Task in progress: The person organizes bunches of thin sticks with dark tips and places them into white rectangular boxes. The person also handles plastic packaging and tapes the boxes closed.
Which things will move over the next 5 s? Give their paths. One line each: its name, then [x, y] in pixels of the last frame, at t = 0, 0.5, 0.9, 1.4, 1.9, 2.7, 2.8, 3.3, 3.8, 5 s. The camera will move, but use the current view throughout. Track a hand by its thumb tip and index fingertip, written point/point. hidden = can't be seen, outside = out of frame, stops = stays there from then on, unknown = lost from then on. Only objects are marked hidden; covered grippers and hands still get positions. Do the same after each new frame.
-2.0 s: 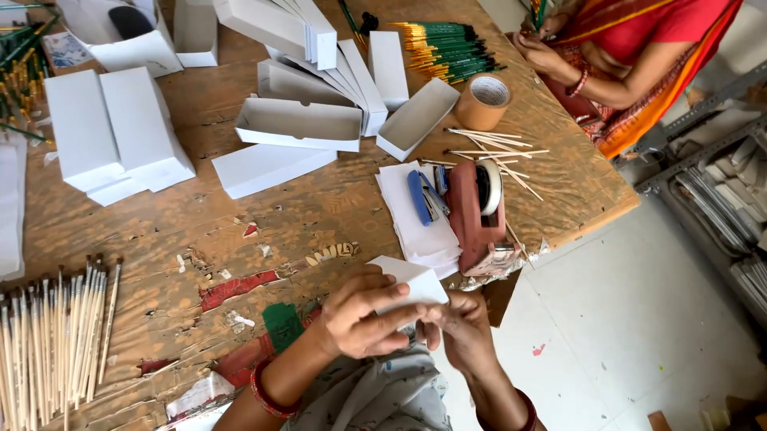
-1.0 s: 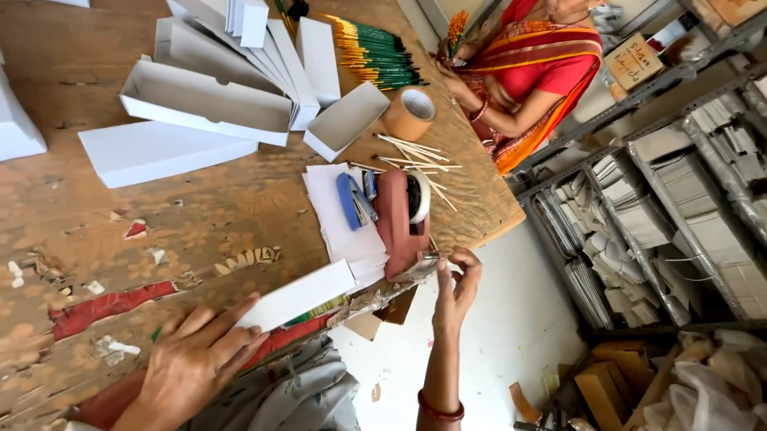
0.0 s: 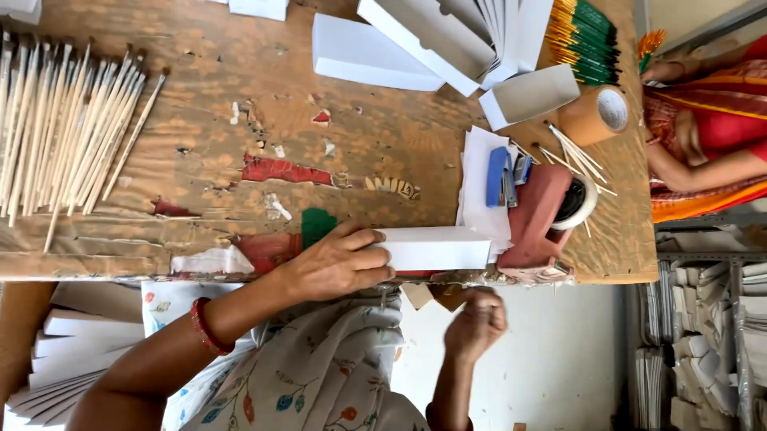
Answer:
closed white rectangular box: [425, 249] [426, 253] [420, 238] [436, 310] [443, 270] [447, 243] [461, 252] [455, 287] [447, 238] [401, 236]
left hand: [375, 279]/[387, 272] [377, 280]/[407, 265] [384, 265]/[388, 218] [430, 347]/[457, 269] [450, 302]/[456, 275] [454, 270]/[456, 242] [460, 281]/[452, 256] [456, 334]/[442, 339] [446, 280]/[448, 250] [360, 258]/[347, 249]
right hand: [481, 302]/[475, 304] [428, 277]/[402, 280] [410, 251]/[406, 252] [457, 342]/[470, 300] [558, 297]/[566, 281] [536, 286]/[536, 295] [534, 293]/[537, 299] [472, 346]/[457, 344] [437, 267]/[440, 269] [541, 262]/[537, 260]

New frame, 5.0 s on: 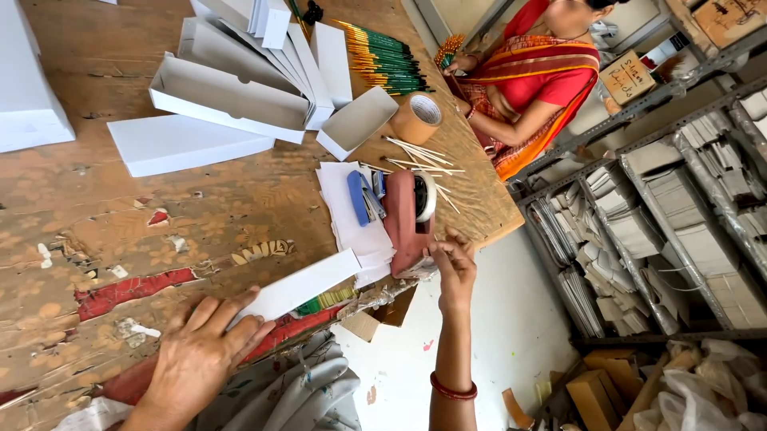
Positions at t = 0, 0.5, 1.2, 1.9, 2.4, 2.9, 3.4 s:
closed white rectangular box: [294, 289] [301, 286] [301, 292] outside outside stops
open white box tray: outside outside outside outside outside outside [213, 327]
left hand: [264, 328]/[246, 327] [259, 344]/[272, 323] [268, 346]/[242, 307] [89, 348]/[54, 316] unknown
right hand: [435, 248]/[431, 247] [399, 291]/[401, 293] [306, 304]/[302, 309] outside outside [94, 9]/[74, 1] [314, 301]/[306, 306]

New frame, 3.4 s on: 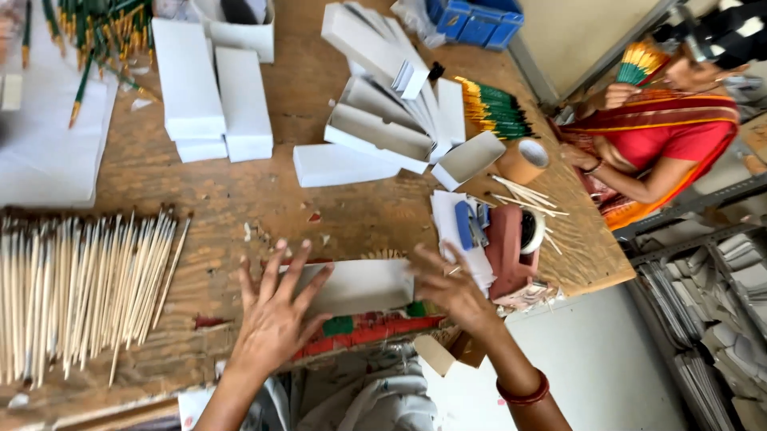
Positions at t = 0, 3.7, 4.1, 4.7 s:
clear bubble wrap sheet: hidden hidden [353, 378] [377, 274]

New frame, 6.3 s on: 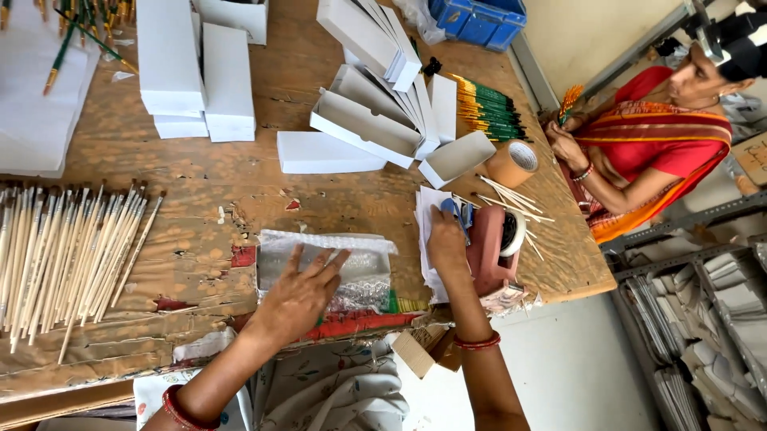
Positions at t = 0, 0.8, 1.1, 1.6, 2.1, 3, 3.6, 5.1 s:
open white box tray: [324, 266] [317, 275] [321, 270] [315, 274] [310, 272] [317, 258] [333, 211] [333, 211]
clear bubble wrap sheet: [328, 271] [321, 277] [324, 273] [313, 274] [322, 278] [320, 278] [334, 223] [334, 223]
white paper sheet: [431, 239] [431, 247] [430, 247] [318, 275] [290, 274] [309, 262] [332, 214] [332, 214]
bunch of thin wooden brushes with dark tips: [102, 254] [102, 254] [102, 254] [102, 254] [102, 254] [102, 254] [73, 265] [246, 230]
left hand: [324, 292]/[329, 274] [364, 282]/[373, 251] [362, 285]/[366, 275] [306, 265]/[288, 252] [320, 298]/[325, 271] [296, 297]/[278, 254] [143, 247]/[16, 236] [261, 260]/[256, 217]
right hand: [432, 222]/[427, 209] [427, 216]/[430, 214] [435, 211]/[437, 209] [322, 294]/[309, 289] [336, 269]/[343, 256] [364, 232]/[352, 220] outside [247, 248]/[244, 221]

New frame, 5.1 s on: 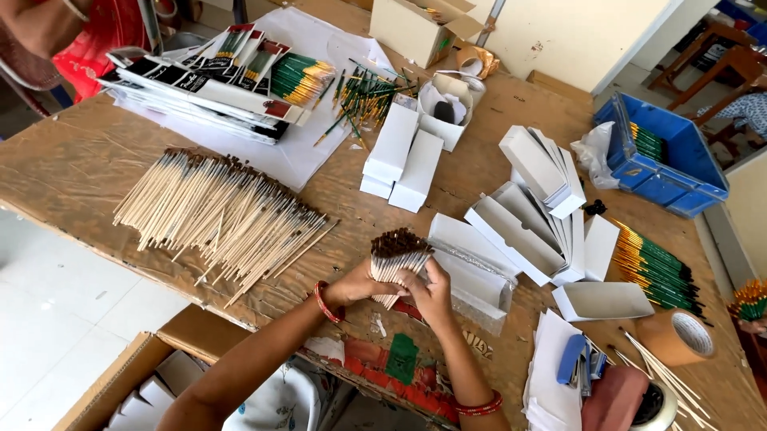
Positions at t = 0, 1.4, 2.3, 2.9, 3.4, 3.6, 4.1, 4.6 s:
bunch of thin wooden brushes with dark tips: [395, 266] [377, 246] [406, 262] [406, 263] [381, 250] [378, 252] [409, 264] [407, 280]
left hand: [397, 292]/[407, 259] [391, 262]/[393, 252] [398, 268]/[402, 255] [397, 268]/[402, 262] [382, 247]/[389, 243] [383, 253]/[390, 249] [398, 269]/[407, 264] [413, 315]/[424, 274]
right hand: [397, 276]/[402, 256] [413, 274]/[412, 264] [408, 267]/[413, 259] [411, 268]/[410, 268] [399, 276]/[399, 269] [382, 295]/[383, 285] [406, 276]/[410, 264] [382, 313]/[399, 278]

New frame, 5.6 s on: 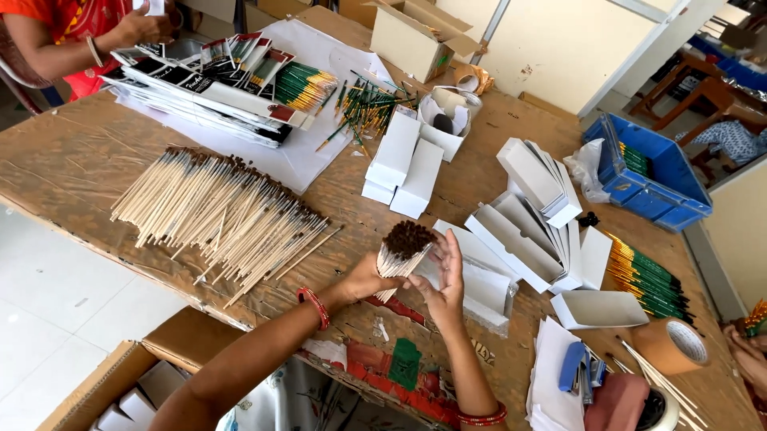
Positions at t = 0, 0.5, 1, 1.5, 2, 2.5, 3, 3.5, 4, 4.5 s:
right hand: [415, 276]/[450, 232] outside/[413, 405] unknown

